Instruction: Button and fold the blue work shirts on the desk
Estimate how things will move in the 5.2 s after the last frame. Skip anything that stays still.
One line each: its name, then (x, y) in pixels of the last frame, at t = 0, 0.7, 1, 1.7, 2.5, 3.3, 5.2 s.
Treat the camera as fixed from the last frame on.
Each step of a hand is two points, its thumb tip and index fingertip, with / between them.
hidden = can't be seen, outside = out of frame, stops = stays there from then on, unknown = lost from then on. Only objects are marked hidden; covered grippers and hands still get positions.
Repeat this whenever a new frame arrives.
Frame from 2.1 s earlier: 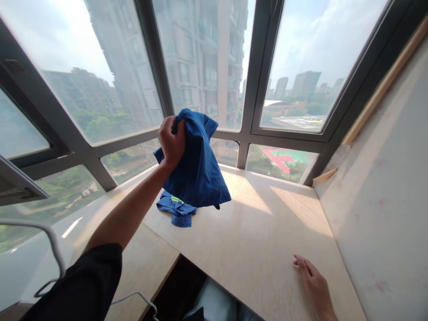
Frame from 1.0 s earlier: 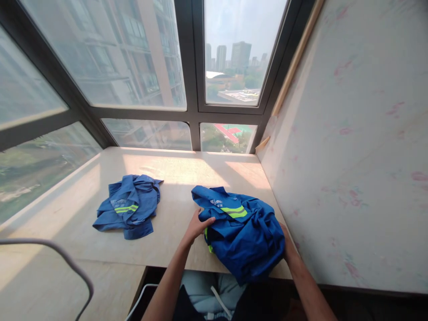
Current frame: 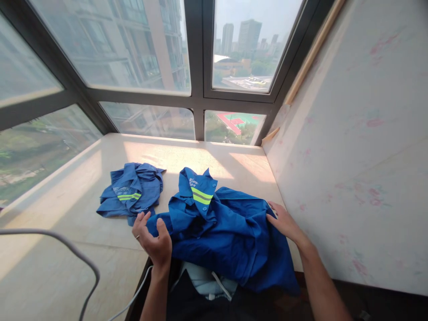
bright blue work shirt with reflective stripes: (226, 234) (222, 231) (222, 203) (223, 212) (224, 210) (228, 207) (218, 203)
left hand: (161, 219)/(151, 212) (186, 187)/(188, 184) (153, 179)/(149, 174) (189, 184)/(184, 174) (158, 160)/(158, 161) (157, 145)/(151, 141) (145, 155)/(138, 151)
right hand: (267, 214)/(264, 202) (233, 189)/(230, 190) (289, 157)/(291, 152) (245, 197)/(242, 185) (264, 163)/(262, 165) (280, 150)/(283, 155) (250, 181)/(252, 182)

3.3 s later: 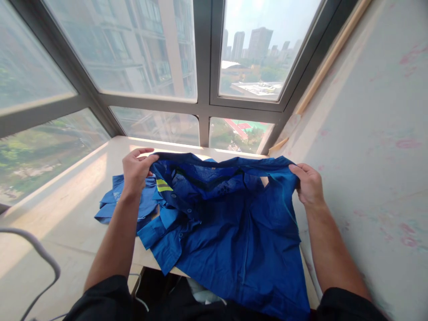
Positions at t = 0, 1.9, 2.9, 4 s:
bright blue work shirt with reflective stripes: (229, 227) (218, 216) (217, 219) (214, 223)
left hand: (157, 155)/(152, 150) (148, 161)/(142, 157) (163, 228)/(164, 229) (140, 277)/(159, 279)
right hand: (289, 166)/(292, 171) (254, 195)/(257, 196) (257, 233)/(254, 230) (251, 242)/(250, 227)

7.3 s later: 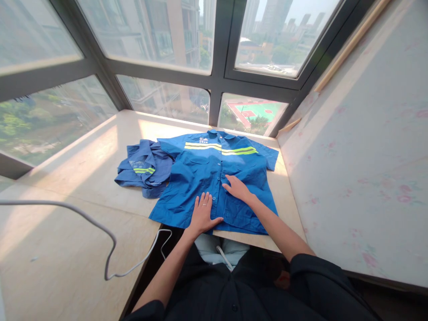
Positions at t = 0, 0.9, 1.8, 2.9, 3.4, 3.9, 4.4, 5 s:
left hand: (221, 217)/(213, 196) (205, 232)/(212, 218) (215, 229)/(217, 224) (215, 228)/(213, 220) (209, 223)/(200, 221) (214, 221)/(203, 215) (213, 221)/(204, 216) (214, 220)/(205, 210)
right hand: (224, 184)/(224, 175) (233, 219)/(229, 222) (228, 216)/(224, 217) (222, 219)/(218, 218) (218, 221)/(215, 221) (218, 217)/(216, 216) (218, 217)/(216, 216) (217, 215)/(215, 213)

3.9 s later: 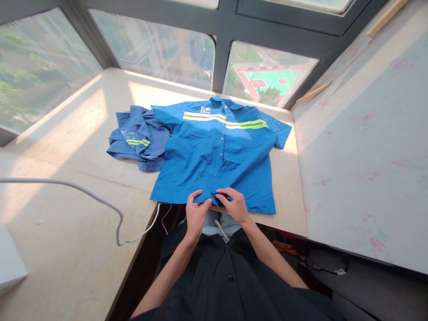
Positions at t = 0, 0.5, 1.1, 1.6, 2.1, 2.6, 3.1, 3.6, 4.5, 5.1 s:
bright blue work shirt with reflective stripes: (220, 153) (220, 152) (220, 152) (220, 152) (220, 152) (221, 152) (221, 152) (220, 154) (221, 159) (223, 163)
left hand: (213, 198)/(202, 192) (212, 198)/(202, 192) (213, 197)/(203, 187) (213, 192)/(205, 181) (214, 190)/(205, 179) (214, 191)/(202, 182) (215, 194)/(202, 181) (204, 211)/(196, 201) (157, 198)/(154, 205) (184, 219)/(182, 222)
right hand: (218, 194)/(215, 193) (217, 194)/(215, 193) (216, 192)/(214, 190) (218, 192)/(213, 187) (220, 188)/(218, 190) (221, 191)/(219, 191) (219, 193)/(216, 186) (226, 195)/(224, 185) (248, 200)/(252, 185) (252, 196)/(253, 190)

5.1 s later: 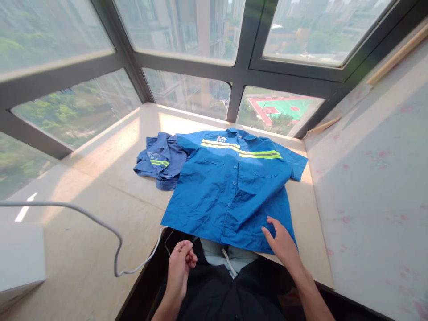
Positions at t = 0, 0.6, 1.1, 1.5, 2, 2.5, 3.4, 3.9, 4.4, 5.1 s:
left hand: (192, 243)/(189, 245) (226, 207)/(231, 203) (232, 206)/(229, 204) (230, 205)/(228, 205) (229, 206)/(228, 207) (227, 204)/(228, 205) (230, 206)/(230, 204) (229, 204)/(231, 204) (228, 204)/(231, 200) (232, 203)/(228, 201)
right hand: (264, 226)/(265, 219) (243, 201)/(230, 190) (244, 190)/(239, 183) (241, 153)/(243, 146) (245, 138)/(243, 139) (245, 142)/(241, 136) (237, 203)/(232, 204) (235, 204)/(231, 202) (237, 203)/(233, 206) (235, 203)/(234, 206)

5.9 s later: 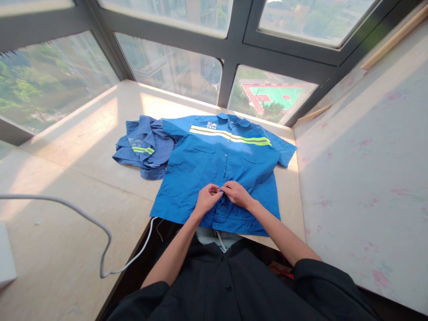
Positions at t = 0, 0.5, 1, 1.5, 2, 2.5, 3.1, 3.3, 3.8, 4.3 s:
left hand: (222, 193)/(219, 189) (220, 196)/(219, 187) (219, 196)/(220, 189) (218, 192)/(219, 186) (218, 196)/(220, 191) (215, 202)/(210, 188) (203, 201)/(195, 187) (196, 201)/(186, 187) (210, 184)/(210, 177) (219, 174)/(221, 174)
right hand: (224, 191)/(219, 190) (225, 190)/(221, 193) (226, 189)/(221, 192) (222, 193)/(221, 193) (221, 195)/(224, 195) (233, 192)/(235, 180) (245, 202)/(255, 189) (245, 203)/(257, 190) (249, 203)/(255, 194) (227, 178)/(216, 172)

